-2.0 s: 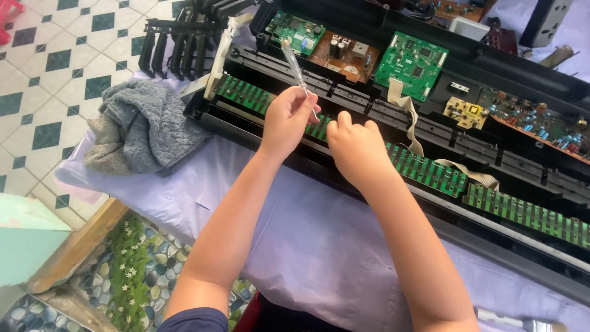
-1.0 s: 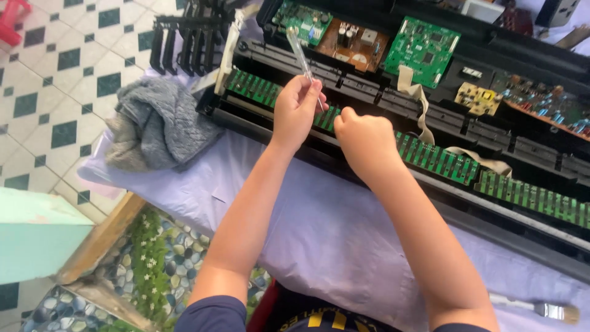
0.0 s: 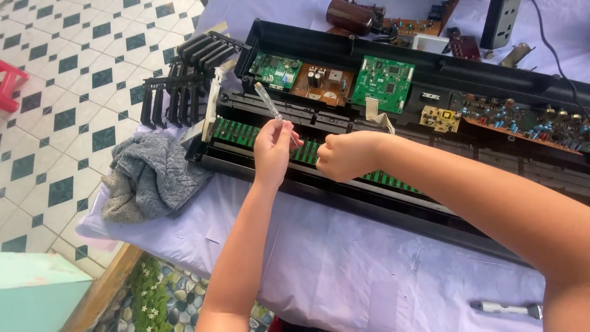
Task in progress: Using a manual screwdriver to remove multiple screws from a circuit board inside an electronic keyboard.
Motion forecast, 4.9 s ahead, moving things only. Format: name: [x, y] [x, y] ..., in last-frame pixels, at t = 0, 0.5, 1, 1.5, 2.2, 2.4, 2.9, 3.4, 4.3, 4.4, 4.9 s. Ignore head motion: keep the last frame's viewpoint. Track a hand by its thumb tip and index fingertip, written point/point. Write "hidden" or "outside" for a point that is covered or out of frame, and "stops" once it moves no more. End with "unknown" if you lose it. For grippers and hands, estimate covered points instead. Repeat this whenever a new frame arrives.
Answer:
clear-handled screwdriver: [274, 111] [276, 111] [275, 110] [279, 118] [280, 114] [281, 116] [283, 117] [286, 115] [292, 113] [267, 99] [268, 87]
left hand: [287, 121]/[294, 128] [290, 122]/[295, 128] [288, 121]/[294, 127] [292, 135]/[297, 136] [290, 126]/[296, 132] [291, 127]/[297, 133] [292, 129]/[299, 134] [298, 129]/[302, 135] [293, 134]/[292, 128] [248, 125]/[254, 120] [219, 124]/[225, 113]
right hand: [330, 155]/[339, 160] [338, 158]/[330, 162] [325, 162]/[337, 164] [510, 206]/[499, 198] outside outside outside outside [285, 112]/[275, 103] [265, 97]/[256, 89] [264, 81]/[256, 78]

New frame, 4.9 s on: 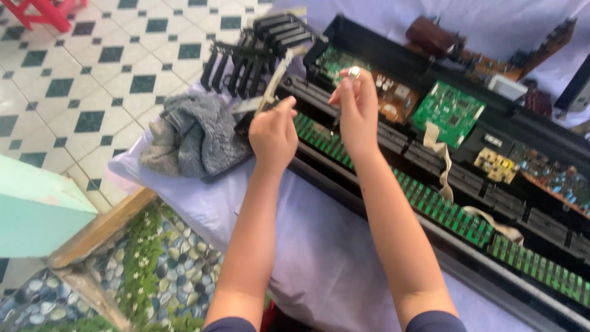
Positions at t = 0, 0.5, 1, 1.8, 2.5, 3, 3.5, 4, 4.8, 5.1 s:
clear-handled screwdriver: [348, 88] [354, 104] [349, 108] [340, 116] [348, 108] [339, 112] [333, 106] stops
left hand: [285, 109]/[295, 100] [310, 113]/[318, 110] [323, 121]/[332, 116] [320, 124]/[338, 115] [338, 126]/[343, 124] [331, 129]/[338, 127] [334, 124]/[335, 131] [334, 122]/[341, 124] [334, 123]/[340, 126] [328, 125]/[334, 133]
right hand: [347, 80]/[340, 75] [371, 82]/[353, 107] [362, 88]/[350, 109] [340, 70]/[350, 103] [348, 74]/[351, 100] [347, 72]/[341, 111] [331, 62]/[345, 101] [342, 69]/[335, 107] [336, 69]/[332, 97] [332, 75]/[331, 109]

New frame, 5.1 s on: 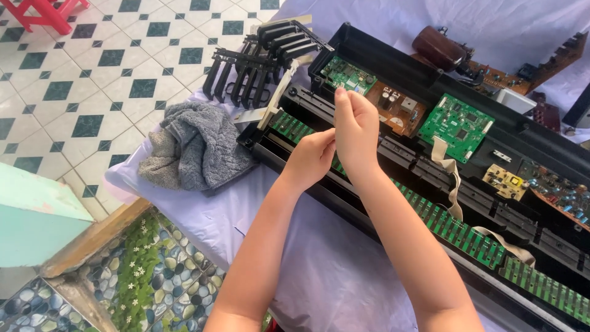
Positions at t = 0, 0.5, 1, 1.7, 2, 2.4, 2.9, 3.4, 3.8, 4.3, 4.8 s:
clear-handled screwdriver: [341, 124] [344, 124] [343, 122] [340, 123] [340, 125] [353, 129] [345, 128] [338, 136] [346, 121] [350, 122] [345, 121]
left hand: [334, 140]/[340, 149] [342, 139]/[349, 141] [337, 139]/[339, 145] [341, 137]/[343, 142] [337, 139]/[341, 144] [347, 140]/[346, 150] [341, 142]/[342, 146] [342, 143]/[334, 148] [343, 140]/[346, 146] [343, 139]/[347, 141] [338, 138]/[345, 143]
right hand: [341, 92]/[339, 126] [337, 95]/[361, 120] [357, 82]/[339, 100] [336, 87]/[330, 104] [352, 89]/[340, 131] [357, 90]/[351, 131] [357, 93]/[346, 133] [347, 115]/[337, 113] [346, 84]/[337, 104] [353, 89]/[344, 112] [354, 91]/[343, 114]

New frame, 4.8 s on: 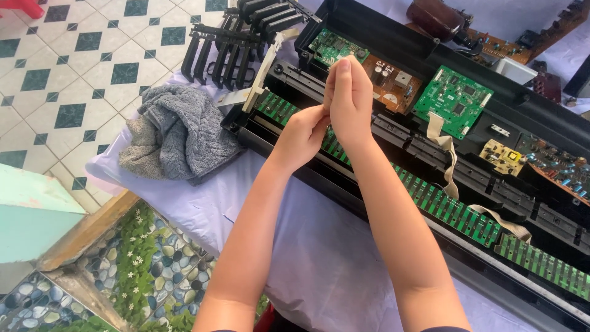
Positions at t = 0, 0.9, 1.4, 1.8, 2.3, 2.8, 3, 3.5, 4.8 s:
right hand: [343, 62]/[332, 89] [337, 67]/[329, 89] [317, 60]/[329, 105] [344, 73]/[340, 93] [337, 75]/[351, 102] [342, 74]/[336, 103] [332, 78]/[326, 92] [333, 89]/[342, 112] [328, 89]/[348, 107]

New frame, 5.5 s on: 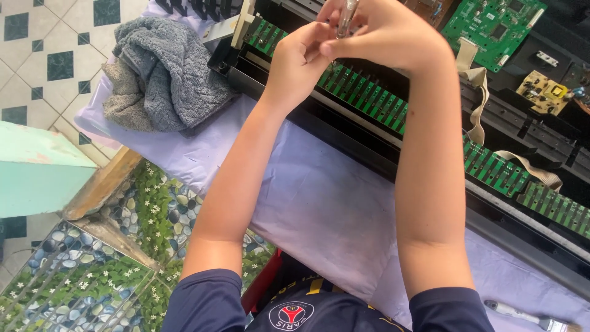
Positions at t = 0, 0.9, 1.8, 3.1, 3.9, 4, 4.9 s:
clear-handled screwdriver: [345, 22] [307, 16] outside outside stops
left hand: [334, 46]/[339, 42] [328, 29]/[324, 25] [307, 14]/[310, 11] [303, 14]/[309, 23] [301, 12]/[308, 16] [299, 12]/[308, 15] [301, 19]/[306, 21]
right hand: [326, 48]/[359, 47] [325, 70]/[345, 66] [350, 68]/[341, 68] [354, 69]/[332, 70] [332, 76]/[333, 76] [337, 74]/[337, 74] [435, 173]/[428, 183]

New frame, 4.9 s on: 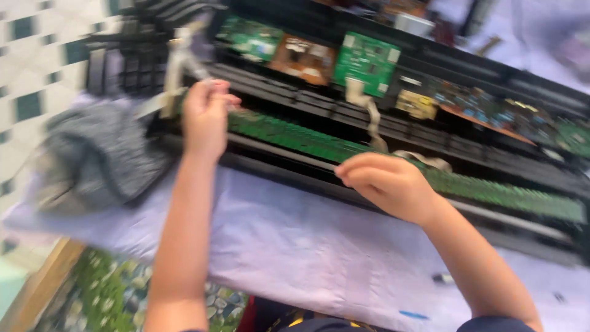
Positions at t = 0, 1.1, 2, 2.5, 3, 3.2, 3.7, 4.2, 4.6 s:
clear-handled screwdriver: [200, 71] [207, 87] [166, 84] [147, 90] [110, 94] [154, 76] [163, 73] [168, 77] [162, 79]
left hand: [220, 86]/[225, 86] [215, 88]/[222, 89] [199, 92]/[203, 88] [172, 96]/[177, 83] [133, 99]/[132, 83] [174, 90]/[174, 78] [177, 89]/[178, 83] [181, 88]/[182, 84] [171, 91]/[183, 83]
right hand: [348, 177]/[345, 185] outside [570, 296]/[568, 274] [563, 246]/[556, 229] [297, 144]/[291, 137] [261, 130]/[254, 124] [172, 85]/[162, 52] [180, 85]/[167, 81] [169, 86]/[159, 84]

